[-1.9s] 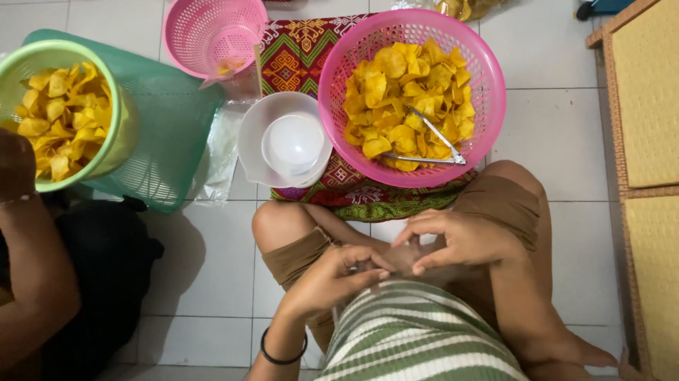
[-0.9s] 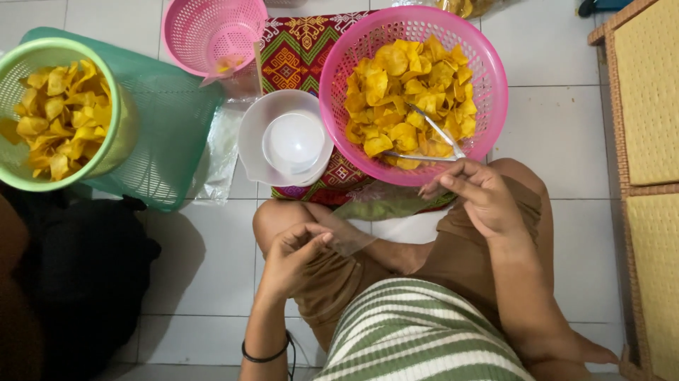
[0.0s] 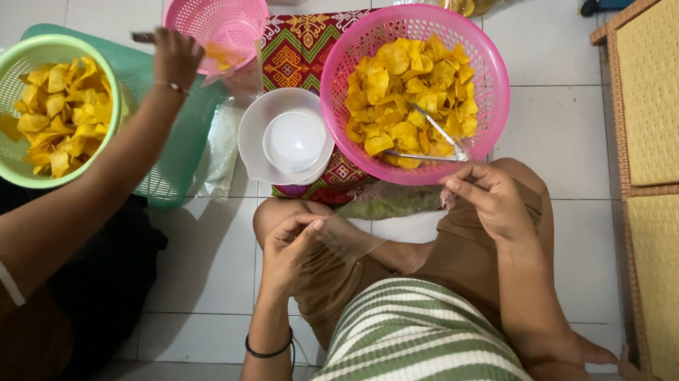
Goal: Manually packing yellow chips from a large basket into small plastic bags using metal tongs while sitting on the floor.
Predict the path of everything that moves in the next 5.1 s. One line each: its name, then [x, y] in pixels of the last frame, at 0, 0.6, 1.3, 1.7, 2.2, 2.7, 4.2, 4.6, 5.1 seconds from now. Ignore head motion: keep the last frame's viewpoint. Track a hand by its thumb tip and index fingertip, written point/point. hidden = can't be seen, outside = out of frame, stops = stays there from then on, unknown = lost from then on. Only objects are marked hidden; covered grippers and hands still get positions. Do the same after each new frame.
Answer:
metal tongs: [436, 145] [436, 145] [436, 145] [436, 145] [436, 145] [430, 141] [406, 205] [397, 232] [400, 229]
small clear plastic bag: [380, 215] [380, 212] [390, 181] [384, 181] [379, 178] [372, 179] [358, 161] [350, 163] [354, 159]
left hand: [323, 223]/[324, 215] [320, 221]/[321, 215] [372, 231]/[338, 197] [401, 236]/[382, 190] [353, 204]/[362, 189] [340, 198]/[352, 181] [355, 201]/[355, 178] [344, 195]/[342, 169] [349, 200]/[340, 169]
right hand: [448, 183]/[448, 185] [452, 182]/[451, 180] [434, 185]/[433, 160] [404, 203]/[394, 172] [416, 177]/[417, 149] [436, 159]/[442, 154] [431, 221]/[386, 219] [425, 239]/[380, 245] [428, 237]/[386, 252]

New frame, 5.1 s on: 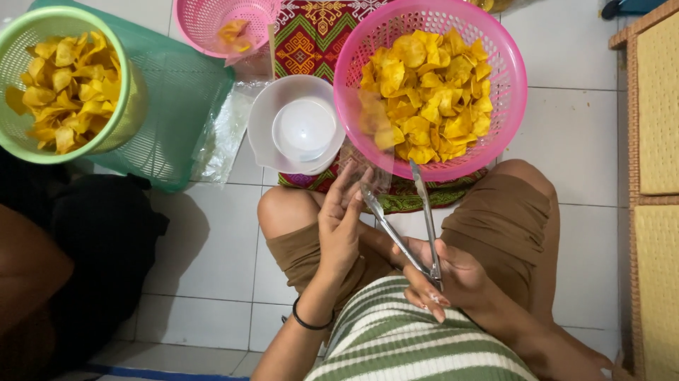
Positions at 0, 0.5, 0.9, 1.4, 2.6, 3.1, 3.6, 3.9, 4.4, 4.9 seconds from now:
metal tongs: [415, 231] [421, 217] [445, 200] [413, 228] [422, 202] [383, 221] [375, 226] [402, 219] stops
small clear plastic bag: [369, 157] [374, 168] [362, 184] [376, 165] [377, 166] [352, 187] [319, 182] [326, 191] [321, 188] [346, 198]
left hand: [362, 198]/[354, 166] [369, 198]/[370, 183] [354, 191]/[336, 164] [359, 204]/[359, 176] [381, 216]/[379, 197] [334, 200]/[358, 158] [334, 190]/[334, 159] [309, 173]/[306, 149] [332, 178]/[324, 159] [345, 191]/[344, 175]
right hand: [439, 240]/[396, 253] [451, 231]/[399, 234] [474, 223]/[422, 217] [440, 240]/[405, 253] [437, 225]/[405, 221] [407, 240]/[394, 235] [401, 246]/[385, 243] [432, 242]/[418, 221] [419, 238]/[417, 215] [400, 239]/[407, 211]

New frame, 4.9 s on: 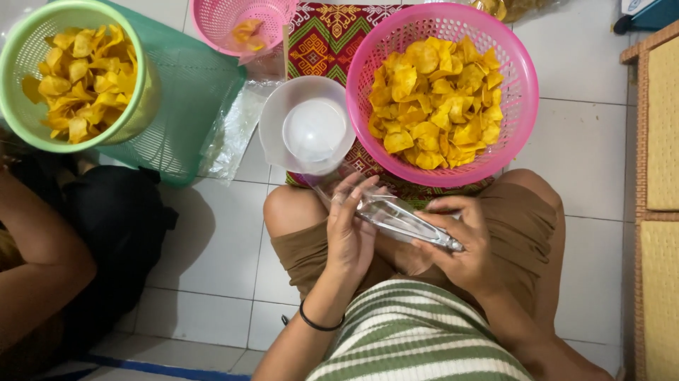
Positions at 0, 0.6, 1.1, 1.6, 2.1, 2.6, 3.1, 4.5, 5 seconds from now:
metal tongs: [410, 223] [397, 215] [399, 223] [385, 215] [383, 219] [387, 219] [393, 234] [395, 248] [393, 249]
small clear plastic bag: [355, 199] [371, 187] [360, 201] [366, 199] [366, 211] [376, 213] [380, 229] [391, 248] [388, 248]
left hand: [355, 192]/[355, 175] [396, 209]/[387, 190] [356, 197]/[363, 201] [399, 215]/[389, 203] [381, 208]/[379, 205] [373, 221]/[384, 218] [339, 214]/[345, 194] [393, 266]/[381, 236] [379, 267]/[365, 238]
right hand: [409, 242]/[417, 214] [406, 234]/[411, 213] [404, 238]/[407, 217] [395, 233]/[400, 202] [394, 242]/[398, 212] [401, 241]/[403, 213] [415, 261]/[404, 225] [401, 264]/[393, 234] [402, 265]/[396, 236]

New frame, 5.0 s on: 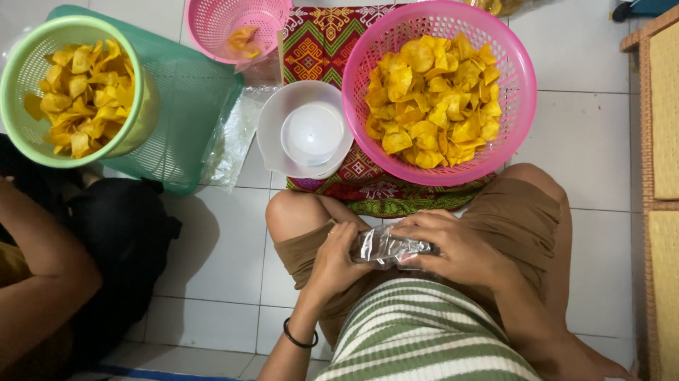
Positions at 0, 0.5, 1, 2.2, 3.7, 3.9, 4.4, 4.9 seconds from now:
metal tongs: [390, 249] [390, 252] [390, 252] [498, 193] [502, 155] [491, 157] [474, 161] [475, 164]
small clear plastic bag: [386, 248] [389, 252] [388, 252] [359, 223] [361, 218] stops
left hand: [379, 267]/[364, 238] [386, 271]/[376, 238] [388, 272]/[377, 240] [356, 245]/[344, 232] [355, 244]/[343, 230] [355, 244]/[343, 232] [362, 244]/[341, 229] [362, 245]/[341, 228]
right hand: [400, 264]/[393, 235] [396, 269]/[394, 240] [394, 270]/[392, 240] [500, 213]/[503, 180] [494, 162]/[506, 138] [477, 164]/[495, 140] [455, 166]/[486, 134] [457, 172]/[480, 144]

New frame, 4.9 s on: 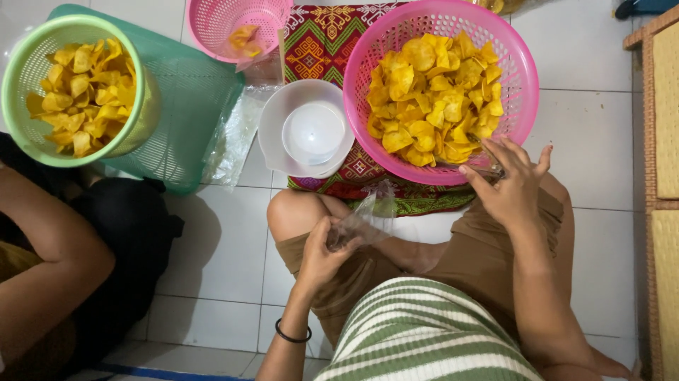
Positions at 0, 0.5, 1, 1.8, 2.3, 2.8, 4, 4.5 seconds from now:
metal tongs: [477, 162] [487, 163] [507, 159] [523, 153] [486, 126] [501, 135] [494, 132] [522, 134]
right hand: [459, 170]/[483, 142] [477, 161]/[484, 153] [499, 159]/[501, 149] [516, 152]/[519, 141] [468, 132]/[487, 116] [491, 132]/[492, 128] [478, 137]/[490, 115] [518, 136]/[521, 122]

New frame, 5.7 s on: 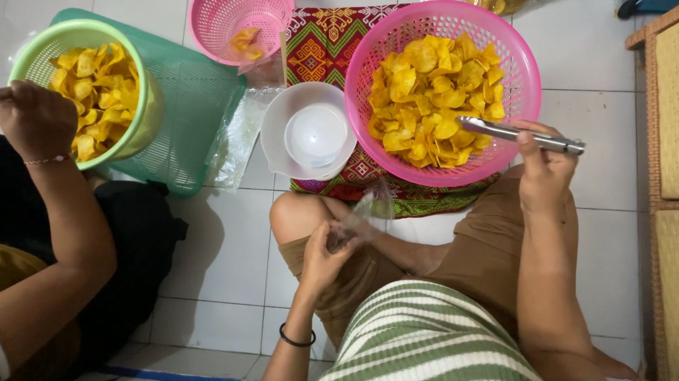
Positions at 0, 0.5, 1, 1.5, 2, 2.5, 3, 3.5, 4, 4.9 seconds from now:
metal tongs: [521, 134] [550, 145] [528, 165] [512, 177] [512, 182] [476, 198] [569, 153] [524, 116] [493, 124] [459, 130]
small clear plastic bag: [363, 214] [370, 200] [373, 198] [374, 199] [375, 200] [380, 205] [363, 200] [343, 202] stops
yellow chip: [447, 125] [440, 137] [416, 175] [404, 190] [404, 189] [372, 215] [344, 225] [335, 234] stops
left hand: [359, 243]/[346, 234] [360, 224]/[341, 220] [366, 218]/[345, 206] [371, 217]/[349, 203] [371, 220]/[349, 201] [374, 228]/[356, 200] [363, 227]/[347, 206] [353, 226]/[340, 214] [361, 226]/[345, 218] [354, 231]/[341, 218]
right hand: [521, 136]/[519, 125] [573, 150]/[560, 135] [544, 169]/[529, 152] [516, 181]/[504, 164] [513, 187]/[504, 167] [473, 215]/[467, 182] [588, 166]/[586, 136] [519, 115]/[534, 107] [476, 123]/[492, 115] [448, 132]/[456, 117]

